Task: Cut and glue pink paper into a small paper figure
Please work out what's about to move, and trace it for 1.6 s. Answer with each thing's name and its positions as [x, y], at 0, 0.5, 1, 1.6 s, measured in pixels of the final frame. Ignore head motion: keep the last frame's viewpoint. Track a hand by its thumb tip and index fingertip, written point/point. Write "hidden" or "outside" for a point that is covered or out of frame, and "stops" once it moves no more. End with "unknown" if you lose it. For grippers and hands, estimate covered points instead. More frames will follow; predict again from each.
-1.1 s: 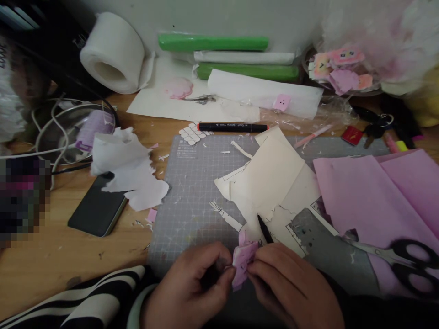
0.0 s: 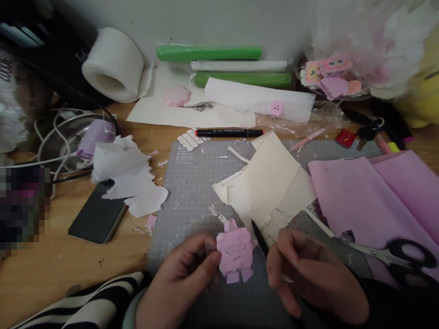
small pink paper figure: [235, 251] [228, 242] [245, 267] [239, 263]
left hand: [230, 252]/[219, 266] [219, 242]/[214, 257] [230, 268]/[228, 284] [232, 267]/[236, 274]
right hand: [300, 262]/[298, 267] [264, 294]/[264, 284] [249, 278]/[247, 273] [251, 277]/[252, 283]

